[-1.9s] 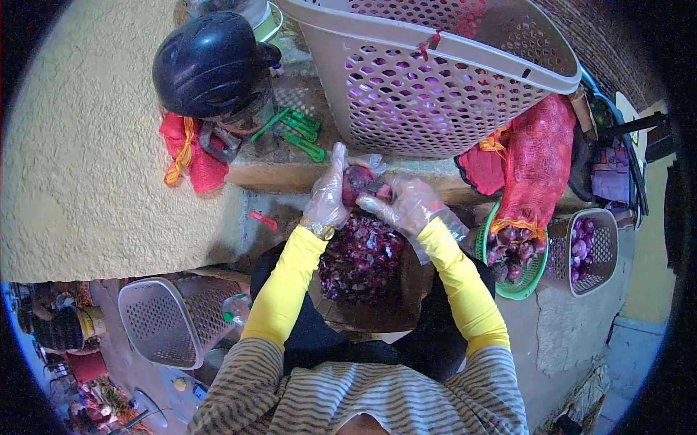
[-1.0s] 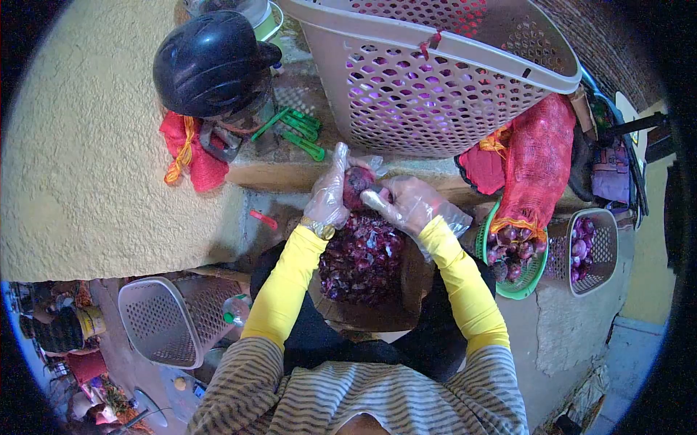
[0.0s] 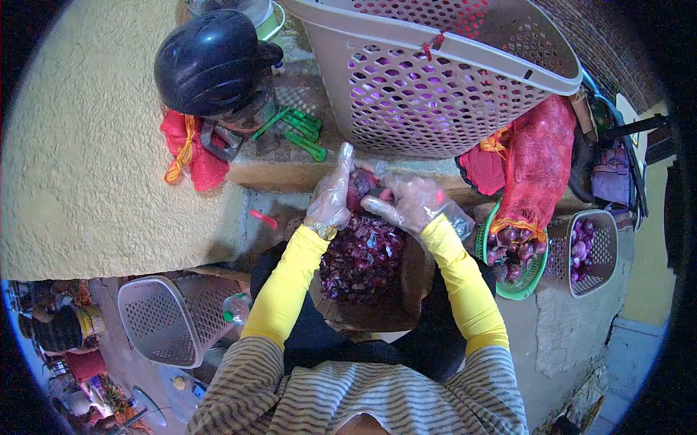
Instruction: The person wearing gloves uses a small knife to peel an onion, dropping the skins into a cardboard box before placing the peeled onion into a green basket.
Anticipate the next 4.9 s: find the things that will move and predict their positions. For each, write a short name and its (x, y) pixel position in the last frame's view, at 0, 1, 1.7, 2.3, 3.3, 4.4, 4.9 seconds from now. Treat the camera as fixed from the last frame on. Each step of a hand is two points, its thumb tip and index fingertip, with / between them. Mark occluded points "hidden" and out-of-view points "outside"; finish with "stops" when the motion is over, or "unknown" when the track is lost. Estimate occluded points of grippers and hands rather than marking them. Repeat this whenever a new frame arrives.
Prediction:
red onion: (362, 187) (364, 185) (366, 187) (374, 177) (356, 177) stops
small knife with pink handle: (386, 194) (396, 189) (397, 184) (406, 172) (394, 180) (390, 187) (389, 192)
left hand: (344, 150)/(371, 172) (371, 196)/(363, 150) (356, 155)/(379, 166) (361, 154)/(383, 155) (337, 146)/(364, 143) (334, 148)/(358, 140) (330, 148)/(359, 142)
right hand: (364, 207)/(384, 192) (372, 211)/(398, 197) (373, 201)/(393, 181) (383, 190)/(410, 177) (371, 195)/(392, 179) (368, 193)/(384, 193) (370, 196)/(385, 196)

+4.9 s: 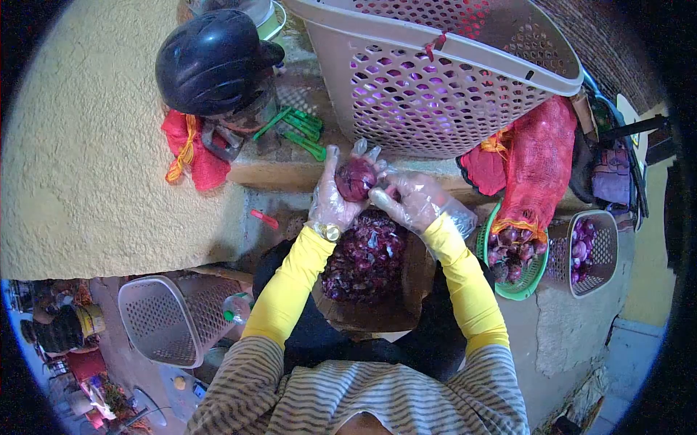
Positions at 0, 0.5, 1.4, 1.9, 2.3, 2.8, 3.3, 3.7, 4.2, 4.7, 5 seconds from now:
red onion: (355, 179) (355, 181) (359, 185) (336, 166) (347, 171) (364, 180) stops
small knife with pink handle: (390, 192) (389, 201) (387, 207) (380, 225) (382, 218) (388, 186) (386, 188) (387, 194) (386, 202) (387, 196) (387, 190)
left hand: (331, 148)/(360, 142) (329, 147)/(363, 148) (341, 154)/(370, 153) (312, 147)/(342, 143) (332, 148)/(353, 143) (348, 157)/(367, 153) (348, 155)/(366, 157) (378, 197)/(356, 151) (382, 203)/(352, 158) (380, 199)/(348, 153) (346, 156)/(366, 153)
right hand: (371, 196)/(386, 196) (371, 210)/(387, 195) (367, 220)/(388, 206) (365, 243)/(388, 227) (366, 248)/(389, 222) (363, 208)/(385, 186) (363, 199)/(383, 189) (365, 201)/(387, 196) (364, 208)/(389, 198) (364, 217)/(389, 194) (361, 213)/(383, 185)

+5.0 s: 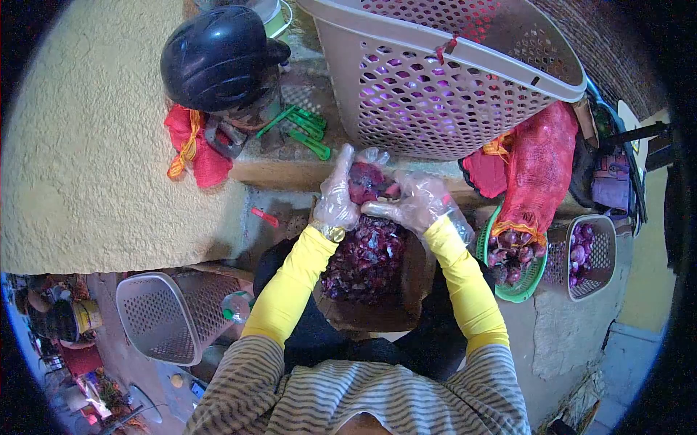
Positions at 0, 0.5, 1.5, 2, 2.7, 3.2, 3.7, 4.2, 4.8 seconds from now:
red onion: (366, 182) (364, 179) (362, 188) (352, 172) (363, 177) (371, 180) stops
small knife with pink handle: (392, 190) (387, 192) (380, 220) (371, 246) (390, 196) (392, 188) stops
left hand: (352, 155)/(372, 153) (341, 147)/(367, 150) (345, 160)/(369, 162) (329, 150)/(358, 148) (349, 151)/(367, 153) (359, 157)/(377, 161) (372, 179)/(369, 156) (358, 162)/(364, 156) (368, 176)/(362, 152)
right hand: (366, 212)/(388, 185) (363, 208)/(377, 182) (366, 235)/(388, 218) (359, 269)/(377, 245) (362, 216)/(387, 202) (367, 205)/(387, 181) (367, 198)/(390, 198) (366, 206)/(392, 201) (369, 196)/(393, 197)

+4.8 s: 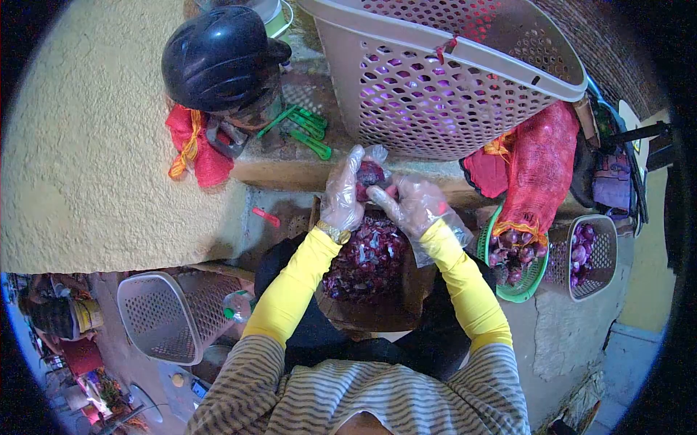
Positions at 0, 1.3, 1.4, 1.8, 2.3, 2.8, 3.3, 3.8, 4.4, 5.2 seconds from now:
red onion: (370, 178) (373, 189) (372, 188) (364, 183) (349, 171) (358, 174) (368, 181) (367, 181) (364, 178) (364, 169)
small knife with pink handle: (390, 190) (396, 193) (395, 197) (377, 227) (368, 254) (373, 238) (395, 190) (390, 192) (390, 188) (401, 180)
left hand: (369, 176)/(363, 152) (379, 192)/(387, 160) (373, 191)/(383, 159) (358, 155)/(375, 152) (330, 143)/(354, 146) (339, 150)/(359, 147) (356, 160)/(369, 156) (347, 151)/(372, 160) (352, 157)/(369, 152) (350, 145)/(360, 141)
right hand: (370, 196)/(393, 196) (377, 196)/(390, 185) (376, 203)/(391, 192) (362, 238)/(384, 225) (356, 270)/(376, 250) (364, 267)/(386, 238) (368, 211)/(389, 183) (368, 202)/(392, 202) (366, 207)/(392, 193) (375, 194)/(399, 189)

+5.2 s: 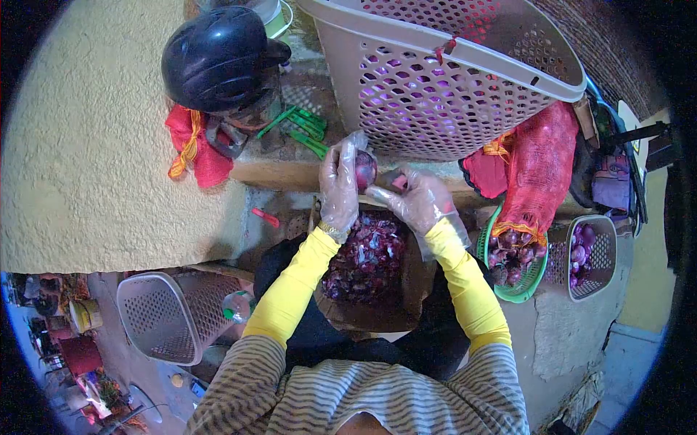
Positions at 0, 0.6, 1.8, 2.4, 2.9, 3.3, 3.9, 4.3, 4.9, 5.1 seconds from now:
red onion: (363, 170) (356, 169) (356, 169) (347, 170) (359, 177) (361, 178) (361, 187) (361, 186) (371, 184) (371, 186)
small knife with pink handle: (400, 181) (393, 177) (386, 178) (381, 179) (391, 179) (388, 184) (388, 195) (398, 187) (399, 186) (394, 196)
left hand: (349, 146)/(359, 142) (330, 145)/(353, 139) (336, 144)/(349, 145) (317, 150)/(339, 140) (371, 185)/(347, 139) (367, 170)/(356, 143) (369, 194)/(349, 145) (356, 173)/(358, 160) (366, 158)/(389, 160) (370, 170)/(380, 160)
right hand: (374, 194)/(398, 189) (374, 191)/(391, 180) (359, 197)/(387, 184) (355, 194)/(383, 185) (364, 199)/(393, 186) (363, 197)/(388, 193) (365, 206)/(391, 202) (371, 214)/(395, 190) (375, 200)/(391, 190) (371, 205)/(393, 202)

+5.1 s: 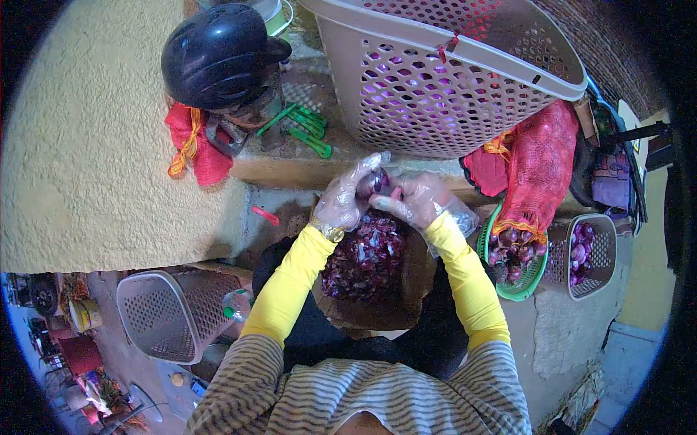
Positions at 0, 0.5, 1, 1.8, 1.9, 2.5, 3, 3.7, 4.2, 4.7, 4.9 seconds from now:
red onion: (372, 184) (351, 170) (363, 174) (378, 186) (377, 186) (370, 183) (372, 184) (369, 179) (368, 175) (376, 182) (376, 179)
small knife with pink handle: (395, 194) (370, 242) (379, 223) (401, 192) (399, 193) (401, 190) (400, 189) (388, 210) (390, 202) (401, 183) (402, 182)
left hand: (372, 167)/(382, 158) (335, 144)/(357, 145) (351, 149)/(372, 152) (384, 197)/(379, 153) (380, 188)/(380, 154) (374, 178)/(368, 151) (379, 187)/(377, 157) (378, 196)/(363, 145) (381, 191)/(368, 152) (386, 188)/(365, 141) (388, 180)/(380, 143)
right hand: (373, 203)/(395, 199) (356, 262)/(377, 242) (365, 250)/(383, 223) (379, 205)/(406, 199) (378, 204)/(404, 201) (375, 210)/(403, 195) (375, 205)/(404, 192) (368, 227)/(394, 217) (366, 225)/(391, 209) (374, 200)/(405, 191) (374, 198)/(406, 192)

